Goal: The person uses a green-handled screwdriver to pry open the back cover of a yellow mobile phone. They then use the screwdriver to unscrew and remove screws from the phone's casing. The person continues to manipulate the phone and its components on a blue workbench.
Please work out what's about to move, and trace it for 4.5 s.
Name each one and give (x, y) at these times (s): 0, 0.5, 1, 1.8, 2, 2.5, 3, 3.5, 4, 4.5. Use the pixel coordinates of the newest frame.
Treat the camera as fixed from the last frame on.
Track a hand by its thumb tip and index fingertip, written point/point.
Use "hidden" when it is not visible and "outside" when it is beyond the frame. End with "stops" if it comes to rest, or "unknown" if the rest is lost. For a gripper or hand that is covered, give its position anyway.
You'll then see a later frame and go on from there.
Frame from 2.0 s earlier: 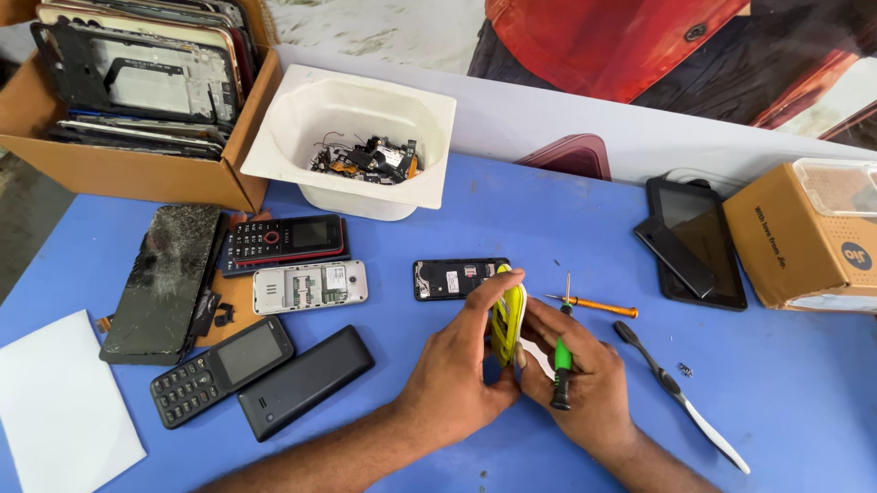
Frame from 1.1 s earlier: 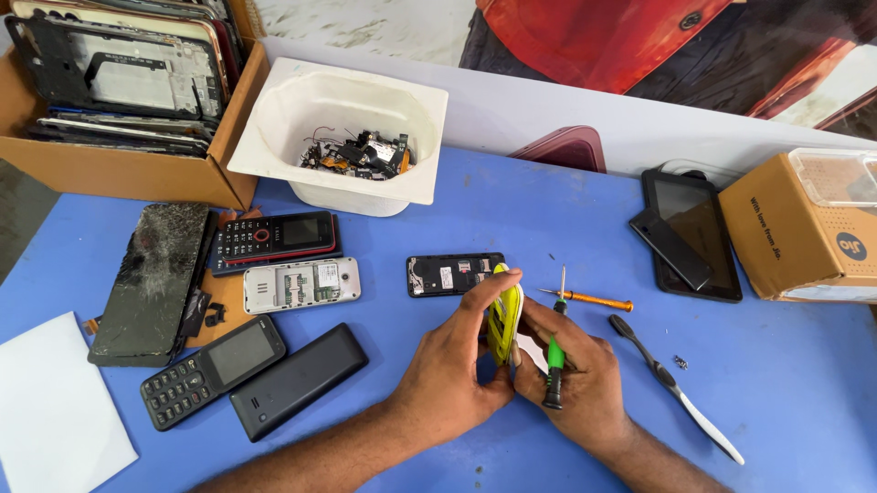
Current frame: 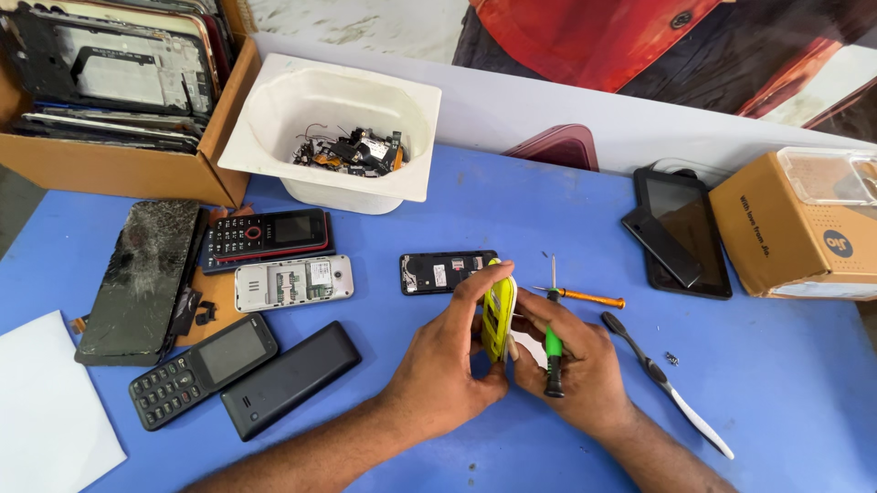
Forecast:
left hand: (503, 371)/(505, 262) (514, 361)/(504, 268) (511, 363)/(504, 268) (509, 364)/(503, 269) (508, 364)/(503, 269) (506, 370)/(510, 273) (514, 370)/(507, 274) (510, 372)/(516, 275) (510, 373)/(514, 277) (510, 361)/(486, 247)

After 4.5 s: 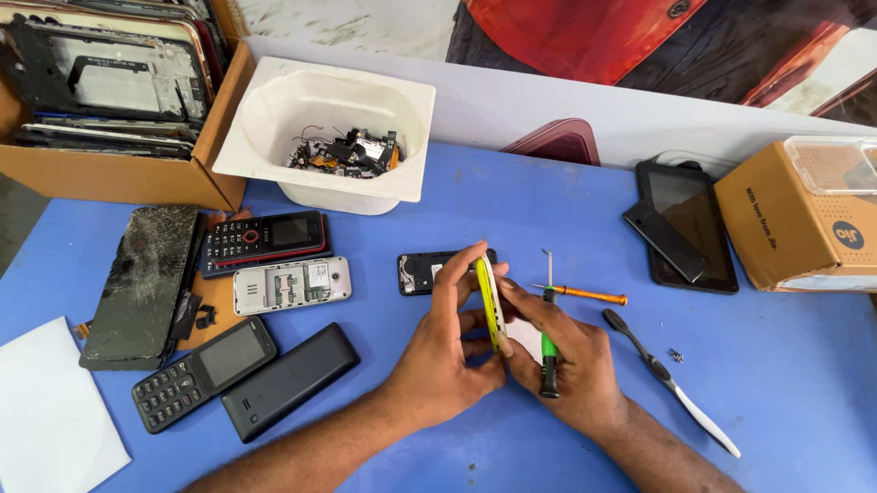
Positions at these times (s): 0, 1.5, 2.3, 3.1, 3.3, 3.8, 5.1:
yellow and white mobile phone: (491, 305) (496, 297) (490, 298) (512, 313) (506, 321) (509, 318) (506, 314)
green-handled screwdriver: (550, 341) (576, 328) (573, 354) (592, 364) (586, 368) (577, 343) (572, 355)
left hand: (506, 361)/(479, 246) (494, 311)/(488, 237) (466, 271)/(476, 228) (519, 349)/(500, 262) (518, 356)/(508, 272) (506, 334)/(519, 272) (511, 349)/(505, 282)
right hand: (502, 344)/(510, 282) (524, 335)/(528, 281) (512, 353)/(523, 321) (527, 341)/(551, 326) (521, 351)/(540, 332) (529, 340)/(533, 301) (526, 348)/(533, 303)

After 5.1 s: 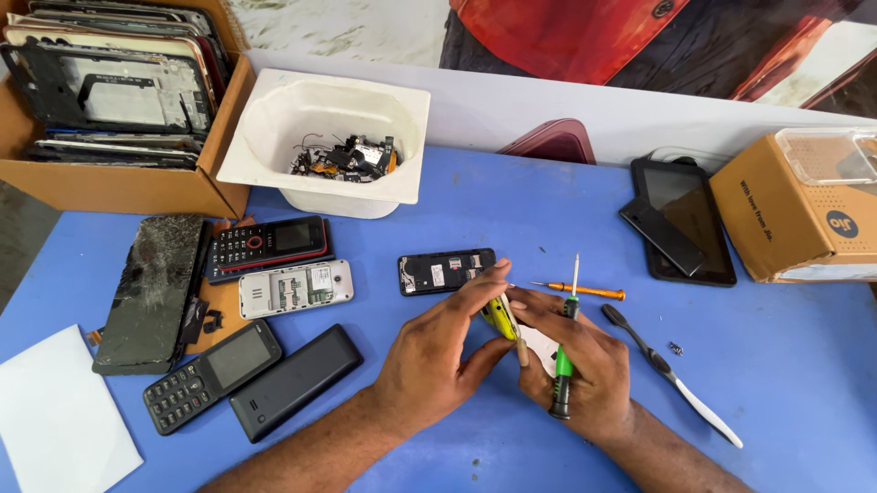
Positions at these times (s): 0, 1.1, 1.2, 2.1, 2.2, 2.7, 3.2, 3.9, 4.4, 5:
green-handled screwdriver: (566, 352) (566, 344) (566, 345) (570, 332) (569, 332) (564, 336) (562, 347) stops

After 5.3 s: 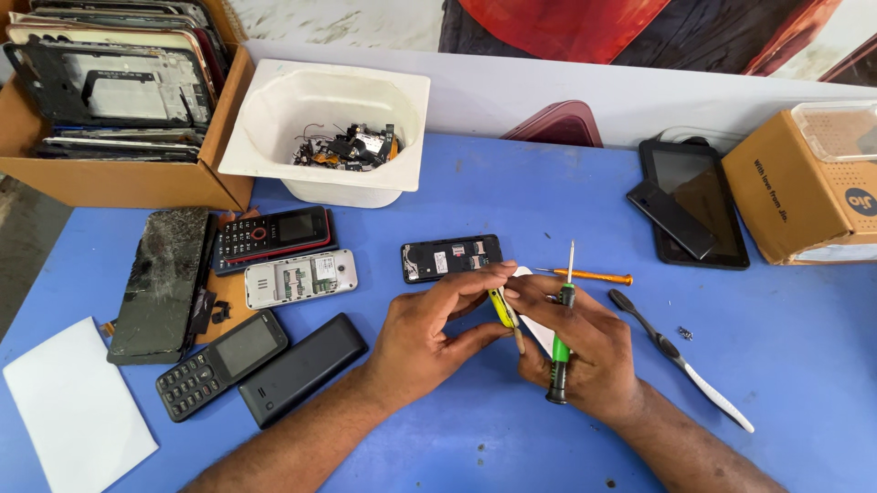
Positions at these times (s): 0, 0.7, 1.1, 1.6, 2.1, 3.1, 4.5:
yellow and white mobile phone: (503, 307) (498, 300) (495, 354) (498, 362) (496, 355) stops
green-handled screwdriver: (562, 338) (583, 327) (584, 323) (588, 310) (583, 314) (577, 326) (578, 322)
left hand: (505, 333)/(503, 273) (493, 316)/(492, 254) (505, 342)/(521, 296) (509, 374)/(533, 314) (515, 369)/(528, 314) (515, 358)/(531, 317) (509, 376)/(529, 304)
right hand: (521, 338)/(515, 292) (533, 317)/(535, 280) (512, 360)/(523, 302) (524, 345)/(540, 317) (520, 356)/(540, 321) (509, 362)/(544, 332) (510, 345)/(538, 322)

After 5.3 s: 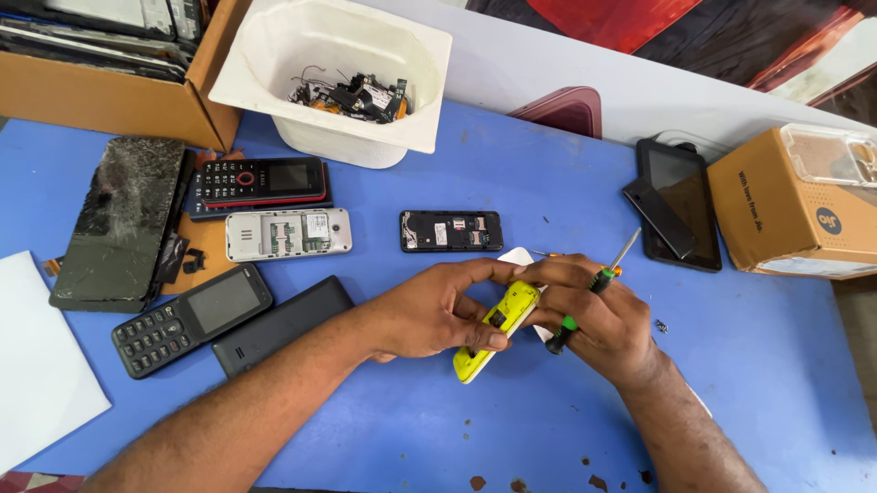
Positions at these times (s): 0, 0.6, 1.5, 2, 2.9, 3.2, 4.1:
yellow and white mobile phone: (497, 330) (502, 329) (519, 285) (515, 285) (520, 295) (514, 282) (517, 276)
green-handled screwdriver: (585, 303) (596, 292) (589, 303) (585, 306) (572, 336) (570, 325) (581, 313)
left hand: (510, 348)/(527, 287) (510, 352)/(533, 284) (510, 312)/(539, 252) (512, 317)/(541, 249) (524, 319)/(535, 260) (521, 310)/(528, 246) (529, 325)/(529, 295)
right hand: (516, 317)/(542, 297) (519, 334)/(555, 296) (535, 315)/(543, 258) (535, 313)/(537, 266) (529, 328)/(544, 279) (535, 312)/(540, 266) (536, 316)/(538, 264)

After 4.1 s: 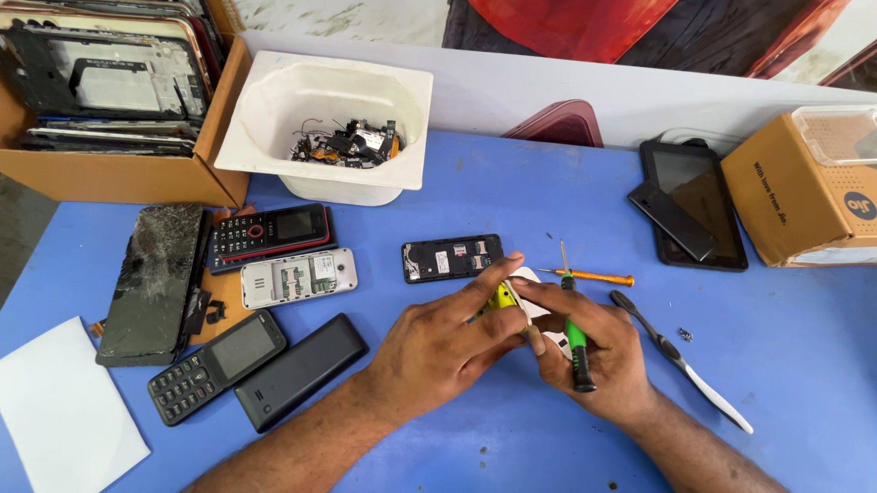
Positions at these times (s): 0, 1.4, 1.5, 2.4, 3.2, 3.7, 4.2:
yellow and white mobile phone: (506, 299) (509, 322) (498, 314) (479, 295) (488, 299) (484, 295) (480, 302)
green-handled screwdriver: (574, 330) (563, 357) (576, 344) (587, 378) (577, 377) (564, 379) (569, 386)
left hand: (521, 347)/(515, 318) (511, 357)/(512, 325) (504, 346)/(504, 310) (494, 319)/(486, 255) (497, 318)/(507, 261) stops
right hand: (531, 337)/(526, 285) (523, 343)/(528, 303) (529, 333)/(541, 284) (593, 367)/(542, 323) (567, 341)/(540, 318) (516, 331)/(534, 322) (525, 337)/(535, 326)

